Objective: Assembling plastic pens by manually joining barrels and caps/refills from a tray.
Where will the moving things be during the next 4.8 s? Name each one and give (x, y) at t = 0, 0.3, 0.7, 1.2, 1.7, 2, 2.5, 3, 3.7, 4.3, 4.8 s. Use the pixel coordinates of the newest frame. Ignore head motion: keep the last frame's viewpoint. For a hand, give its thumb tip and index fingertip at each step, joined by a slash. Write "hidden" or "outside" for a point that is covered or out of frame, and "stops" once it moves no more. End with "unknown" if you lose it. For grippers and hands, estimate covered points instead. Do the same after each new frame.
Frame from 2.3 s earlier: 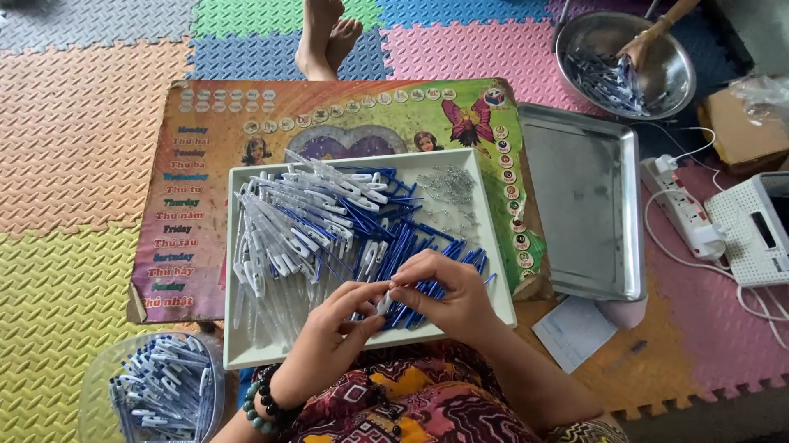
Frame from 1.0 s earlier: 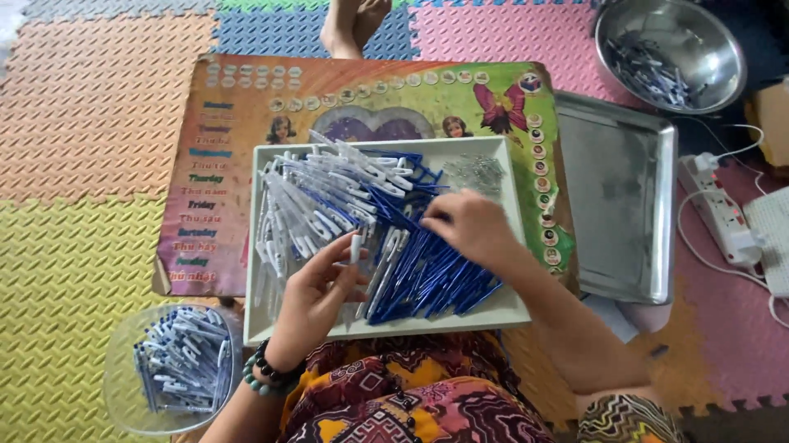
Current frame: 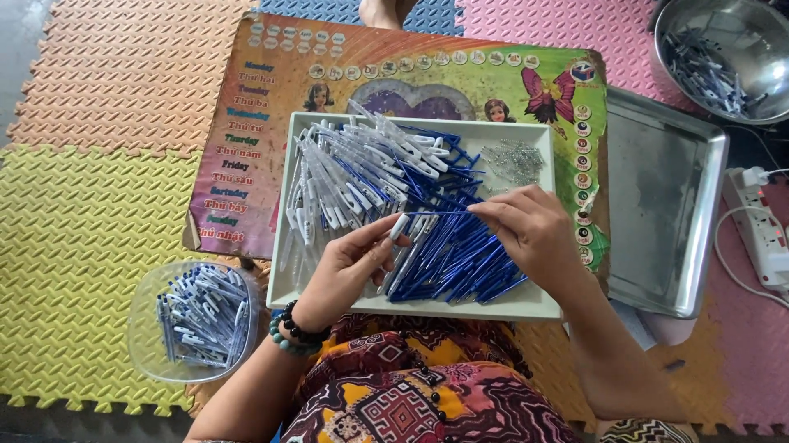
clear pen barrel with white clip: (396, 234) (402, 239) (420, 248) (403, 256) (405, 251) (383, 238) stops
short blue pen plunger: hidden hidden hidden hidden (449, 214) (611, 207) (531, 197) (527, 199) (537, 200) (531, 210) (538, 208)
left hand: (388, 243)/(398, 214) (395, 250)/(405, 221) (415, 262)/(428, 228) (400, 252)/(403, 202) (405, 250)/(409, 205) (383, 254)/(387, 212) (380, 254)/(379, 215) stops
right hand: (480, 215)/(473, 210) (495, 213)/(485, 208) (455, 217)/(440, 220) (476, 201)/(475, 195) (461, 213)/(463, 203) (601, 206)/(623, 200) (543, 192)/(538, 194) (537, 195)/(534, 195) (551, 195)/(545, 199) (541, 200)/(536, 205) (552, 197)/(547, 202)

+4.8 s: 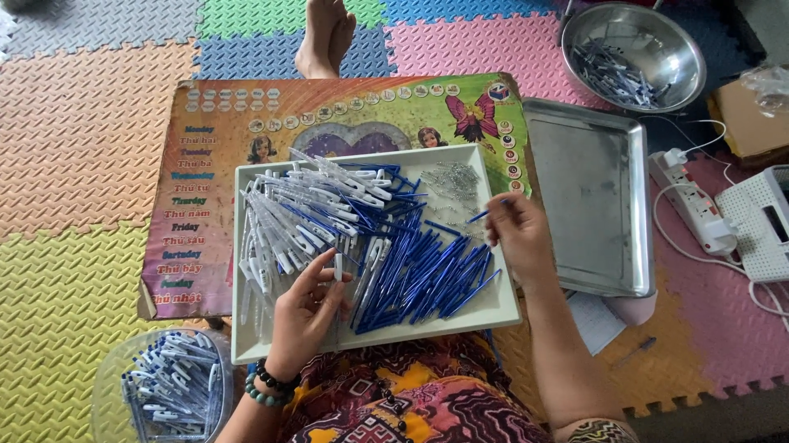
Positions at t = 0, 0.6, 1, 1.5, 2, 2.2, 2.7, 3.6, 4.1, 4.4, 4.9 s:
clear pen barrel with white clip: (339, 276) (340, 275) (362, 271) (386, 275) (380, 275) (380, 276) (377, 275) (145, 370) hidden hidden hidden
short blue pen plunger: (480, 217) (480, 224) (464, 220) (401, 247) (401, 250) (397, 258) (391, 257) hidden hidden hidden hidden
left hand: (340, 288)/(335, 253) (342, 292)/(334, 254) (360, 285)/(362, 250) (384, 287)/(388, 256) (368, 282)/(382, 259) (369, 284)/(383, 261) (363, 285)/(382, 265) (149, 364)/(151, 351) (207, 385)/(194, 380) (141, 342)/(136, 348) (347, 177)/(361, 163)
right hand: (489, 204)/(486, 210) (466, 229)/(467, 229) (456, 223)/(456, 220) (414, 232)/(409, 224) (402, 245)/(404, 231) (403, 250)/(403, 241) (398, 252)/(389, 250) (489, 212)/(488, 203) (457, 232)/(458, 222) (485, 194)/(488, 188) (446, 229)/(448, 215)

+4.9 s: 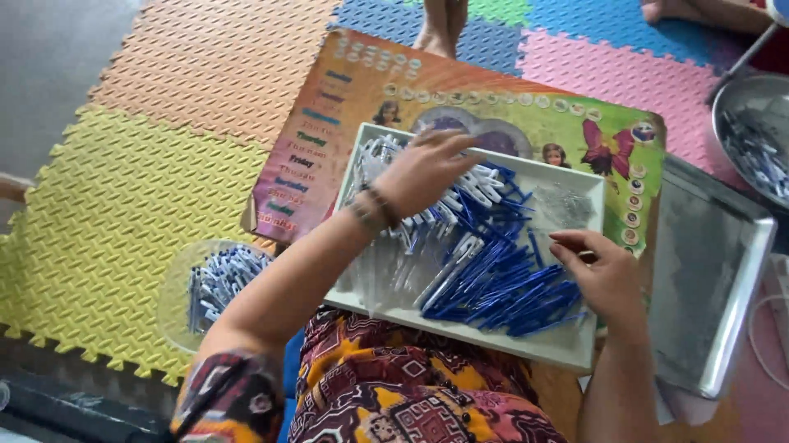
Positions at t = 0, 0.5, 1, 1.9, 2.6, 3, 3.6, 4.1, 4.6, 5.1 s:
clear pen barrel with white clip: hidden hidden (515, 252) (447, 241) (473, 265) (474, 270) (473, 264) (461, 254) (475, 254) (475, 258)
thin blue ink refill: hidden hidden hidden (555, 320) (540, 256) (527, 264) hidden hidden hidden hidden
short blue pen plunger: (535, 246) (535, 246) (535, 246) (535, 246) (535, 246) (535, 246) (535, 246) (531, 238) (535, 249) (501, 246)
left hand: (466, 165)/(488, 157) (467, 186)/(467, 180) (492, 271)/(503, 252) (441, 263)/(445, 234) (454, 282)/(469, 258) (452, 286)/(471, 262) (458, 281)/(475, 254) (456, 274)/(466, 237) (455, 273)/(474, 244) (455, 268)/(473, 252)
right hand: (545, 251)/(551, 238) (551, 251)/(556, 240) (548, 239)/(563, 232) (577, 297)/(582, 297) (580, 270)/(577, 263) (574, 270)/(567, 265) (549, 227)/(548, 224) (532, 247)/(540, 247) (524, 242)/(518, 236) (512, 242)/(498, 239)

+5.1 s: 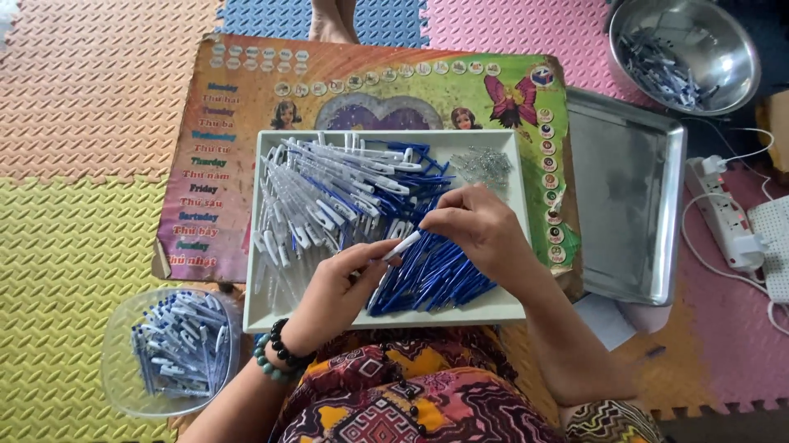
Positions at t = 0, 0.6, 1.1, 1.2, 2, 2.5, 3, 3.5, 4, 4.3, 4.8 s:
clear pen barrel with white clip: (402, 246) (416, 252) (419, 246) (420, 245) (431, 232) (443, 231) (441, 233) (437, 242) (437, 246) (436, 247) (438, 255)
short blue pen plunger: (420, 229) (438, 238) (443, 228) (440, 229) (451, 222) (464, 218) (462, 220) hidden hidden hidden hidden
left hand: (385, 262)/(398, 241) (399, 268)/(414, 244) (398, 264)/(415, 240) (398, 265)/(415, 240) (407, 249)/(424, 228) (421, 257)/(436, 233) (416, 261)/(434, 236) (410, 264)/(426, 243) (409, 270)/(425, 247) (409, 270)/(426, 249) (413, 277)/(430, 257)
right hand: (431, 221)/(418, 221) (440, 233)/(429, 225) (444, 228)/(435, 214) (441, 229)/(437, 217) (453, 217)/(448, 225) (473, 220)/(465, 210) (460, 220)/(450, 210) (455, 226)/(456, 240) (456, 229)/(459, 234) (452, 226)/(462, 241) (454, 240)/(452, 240)

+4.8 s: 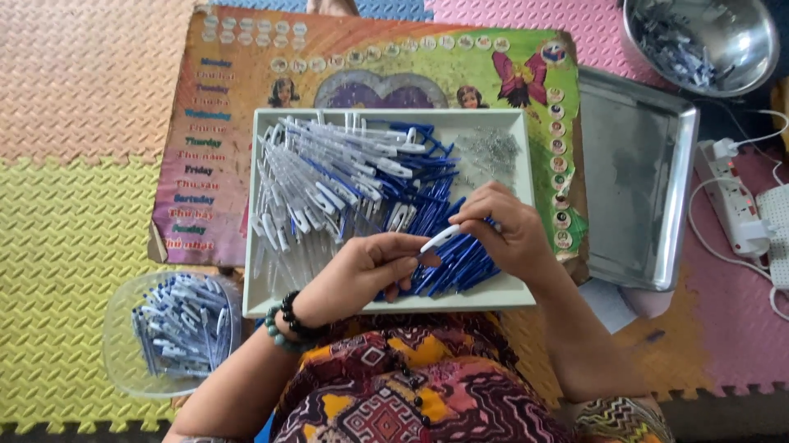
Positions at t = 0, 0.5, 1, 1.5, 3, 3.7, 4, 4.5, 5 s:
clear pen barrel with white clip: hidden hidden hidden hidden hidden (386, 165) (405, 206) (395, 226) (409, 242)
left hand: (414, 261)/(432, 240) (419, 274)/(437, 257) (413, 276)/(430, 252) (416, 273)/(431, 249) (216, 208)/(218, 193) (355, 162)/(377, 161) (397, 240)/(403, 215) (384, 253)/(390, 219) (395, 265)/(406, 235)
right hand: (457, 223)/(455, 223) (464, 229)/(459, 227) (461, 229)/(460, 223) (461, 221)/(459, 228) (475, 189)/(481, 183) (472, 181)/(469, 174) (472, 178)/(481, 174) (484, 185)/(481, 177) (430, 220)/(436, 207)

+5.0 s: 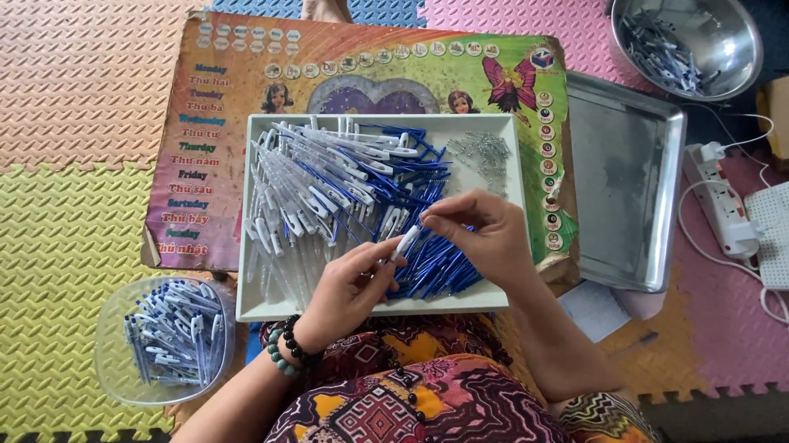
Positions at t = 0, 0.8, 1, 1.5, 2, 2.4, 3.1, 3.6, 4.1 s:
clear pen barrel with white clip: (404, 245) (398, 248) (388, 242) (371, 232) (364, 224) (366, 223) (387, 232) (400, 237) (374, 222)
thin blue ink refill: hidden hidden hidden (429, 167) (426, 167) (426, 169) (443, 202) hidden hidden
left hand: (390, 268)/(401, 238) (383, 268)/(397, 239) (377, 265)/(390, 235) (360, 255)/(369, 223) (353, 249)/(362, 218) (356, 250)/(364, 217) (371, 255)/(381, 226) (381, 257)/(394, 232) (371, 246)/(380, 215)
right hand: (424, 223)/(430, 209) (456, 187)/(453, 184) (462, 174)/(459, 164) (449, 173)/(453, 168) (445, 166)/(448, 161) (453, 171)/(453, 166) (481, 185)/(478, 185) (461, 174)/(457, 174) (454, 207)/(458, 201)

